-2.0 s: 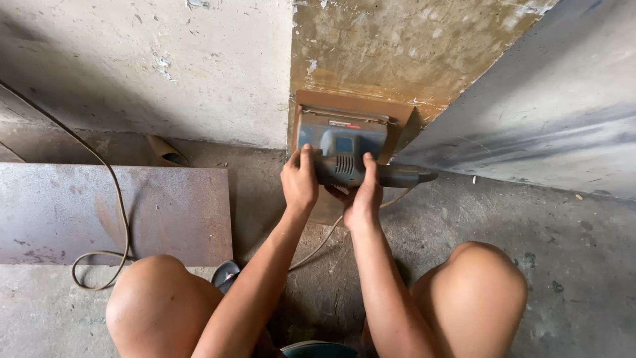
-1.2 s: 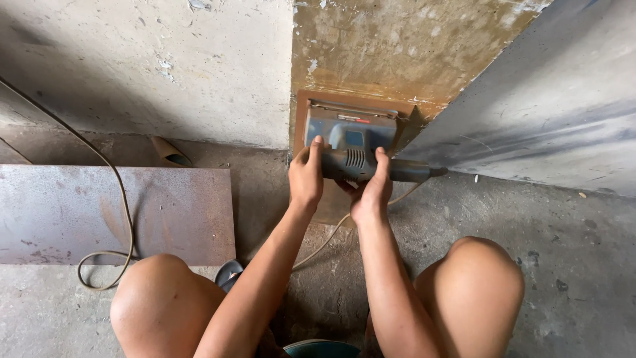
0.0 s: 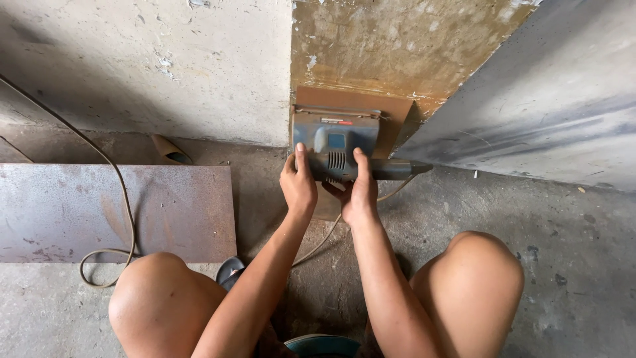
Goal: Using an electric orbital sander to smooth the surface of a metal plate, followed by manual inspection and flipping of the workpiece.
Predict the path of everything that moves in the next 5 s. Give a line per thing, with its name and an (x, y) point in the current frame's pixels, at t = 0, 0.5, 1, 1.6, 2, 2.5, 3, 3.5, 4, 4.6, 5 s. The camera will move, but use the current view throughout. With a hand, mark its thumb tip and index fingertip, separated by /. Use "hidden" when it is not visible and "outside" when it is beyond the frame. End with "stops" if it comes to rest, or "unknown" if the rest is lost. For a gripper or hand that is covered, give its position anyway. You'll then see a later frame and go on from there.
blue-grey electric orbital sander: (337, 149) (371, 158) (336, 143) (362, 153) (348, 140) (341, 144) (337, 157) (342, 147) (339, 149) (338, 144) (335, 155)
left hand: (301, 145)/(312, 154) (361, 157)/(343, 157) (324, 135)/(308, 146) (359, 150)/(335, 151) (341, 131)/(322, 138) (328, 136)/(317, 146) (325, 151)/(317, 159) (329, 139)/(324, 149) (330, 140)/(321, 153) (323, 136)/(321, 152) (323, 150)/(318, 163)
right hand: (351, 146)/(348, 155) (396, 157)/(387, 167) (350, 140)/(345, 149) (392, 161)/(375, 171) (376, 147)/(360, 155) (365, 149)/(353, 155) (356, 166)/(345, 172) (366, 153)/(354, 159) (364, 154)/(352, 161) (364, 147)/(352, 154) (358, 162)/(347, 169)

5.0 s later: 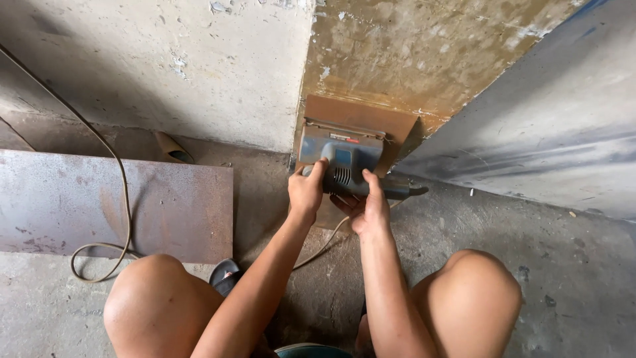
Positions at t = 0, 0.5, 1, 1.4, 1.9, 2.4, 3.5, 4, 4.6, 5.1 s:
blue-grey electric orbital sander: (342, 163) (345, 160) (343, 152) (343, 154) (342, 169) (341, 182) (326, 210) (324, 233) (354, 195) (368, 163)
left hand: (332, 157)/(325, 169) (333, 154)/(324, 165) (331, 146)/(325, 158) (330, 147)/(321, 159) (328, 166)/(325, 171) (328, 180)/(324, 181) (313, 211)/(311, 210) (324, 230)/(312, 235) (341, 196)/(328, 201) (361, 154)/(341, 171)
right hand: (364, 171)/(352, 177) (367, 167)/(355, 174) (367, 159)/(356, 166) (366, 161)/(354, 168) (363, 176)/(354, 183) (359, 193)/(351, 197) (343, 219)/(335, 221) (346, 246)/(339, 239) (380, 210)/(363, 207) (399, 171)/(378, 179)

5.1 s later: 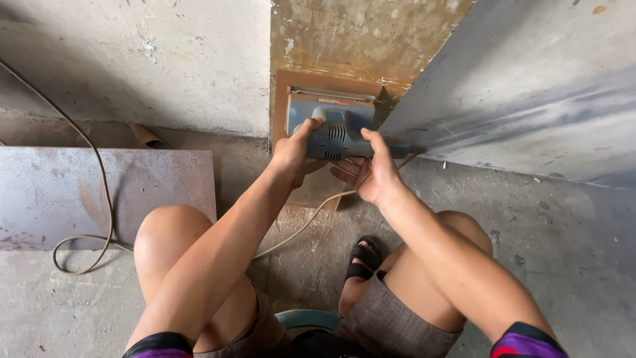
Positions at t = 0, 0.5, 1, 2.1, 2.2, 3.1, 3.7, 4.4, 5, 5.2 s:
blue-grey electric orbital sander: (333, 126) (330, 122) (342, 120) (332, 119) (331, 118) (316, 117) (316, 131) (315, 147) (317, 155) (319, 157)
left hand: (323, 114)/(310, 137) (319, 114)/(311, 132) (334, 115)/(327, 130) (322, 112)/(318, 131) (321, 111)/(317, 130) (303, 109)/(300, 127) (303, 126)/(301, 141) (302, 144)/(299, 156) (307, 153)/(306, 165) (309, 154)/(308, 166)
right hand: (362, 132)/(345, 144) (357, 133)/(343, 139) (370, 132)/(360, 138) (357, 128)/(350, 137) (356, 127)/(349, 137) (341, 124)/(335, 135) (339, 137)/(334, 145) (336, 152)/(331, 161) (337, 161)/(334, 171) (339, 163)/(336, 173)

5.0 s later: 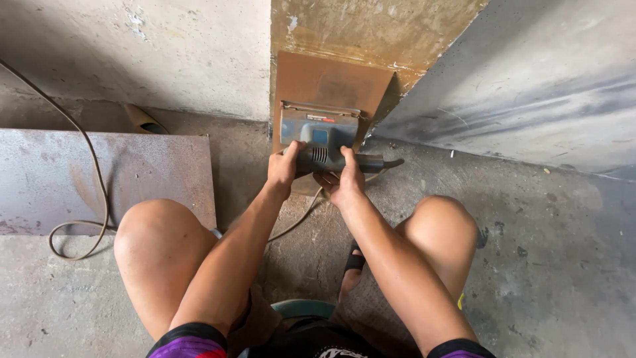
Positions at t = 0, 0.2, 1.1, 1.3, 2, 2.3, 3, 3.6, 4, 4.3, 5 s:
blue-grey electric orbital sander: (320, 142) (322, 144) (317, 163) (309, 158) (321, 178) (320, 180) (419, 145) (499, 151) (462, 164) (439, 168) (406, 180)
left hand: (309, 140)/(307, 153) (311, 141)/(309, 154) (306, 168)/(290, 159) (298, 164)/(281, 154) (321, 181)/(305, 175) (320, 182)/(305, 178) (299, 145)/(304, 152) (279, 91)/(259, 91) (289, 91)/(277, 99) (284, 91)/(287, 103) (280, 90)/(280, 101)
right hand: (341, 149)/(337, 159) (343, 151)/(339, 161) (322, 215)/(327, 225) (338, 205)/(346, 164) (335, 216)/(342, 200) (333, 218)/(340, 198) (437, 177)/(444, 177) (502, 175)/(492, 176) (465, 184)/(471, 187) (436, 184)/(439, 190) (402, 199)/(405, 208)

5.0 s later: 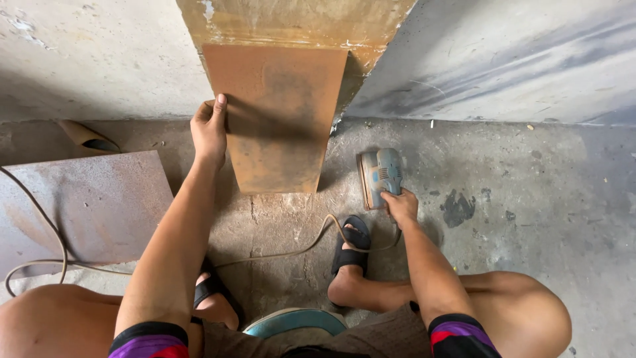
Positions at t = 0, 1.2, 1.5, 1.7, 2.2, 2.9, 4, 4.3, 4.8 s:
blue-grey electric orbital sander: (381, 177) outside stops
rusty brown metal plate: (277, 123) (295, 175) (297, 190) (293, 204) (288, 224) (280, 221) (260, 181) (224, 173) (184, 168)
left hand: (221, 96)/(226, 108) (255, 172)/(238, 154) (236, 168)/(223, 170) (231, 152)/(219, 153) (115, 57)/(122, 71) (236, 164)/(207, 198) (168, 143)/(179, 157) (110, 146)/(135, 154) (57, 171)/(99, 169)
right hand: (381, 194)/(385, 203) (354, 143)/(356, 135) (363, 152)/(365, 141) (356, 158)/(357, 148) (352, 162)/(351, 161) (292, 114)/(319, 66) (340, 130)/(342, 130) (335, 166)/(337, 163) (370, 171)/(371, 169)

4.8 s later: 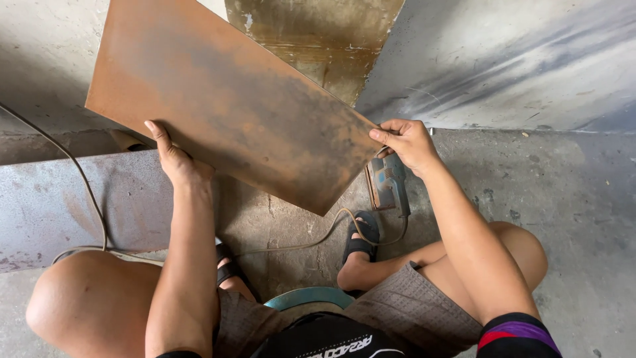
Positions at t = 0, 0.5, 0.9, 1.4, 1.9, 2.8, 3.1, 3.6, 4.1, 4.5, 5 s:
rusty brown metal plate: (236, 111) (261, 114) (329, 115) (331, 146) (284, 137) (247, 112) (264, 116) (285, 93) (312, 154) (307, 145) (312, 153)
left hand: (150, 110)/(172, 119) (171, 122)/(194, 128) (231, 131)/(185, 128) (281, 107)/(279, 127) (197, 95)/(202, 134) (130, 95)/(159, 109) (164, 83)/(187, 94) (348, 157)/(283, 115) (254, 129)/(256, 119) (239, 120)/(247, 107) (245, 124)/(253, 111)
right hand: (373, 132)/(374, 134) (373, 126)/(374, 132) (369, 69)/(427, 81) (322, 89)/(338, 93) (361, 44)/(366, 47) (355, 160)/(358, 166) (336, 165)/(345, 178) (311, 192)/(315, 197) (287, 201)/(282, 172) (334, 89)/(363, 37) (239, 102)/(206, 64)

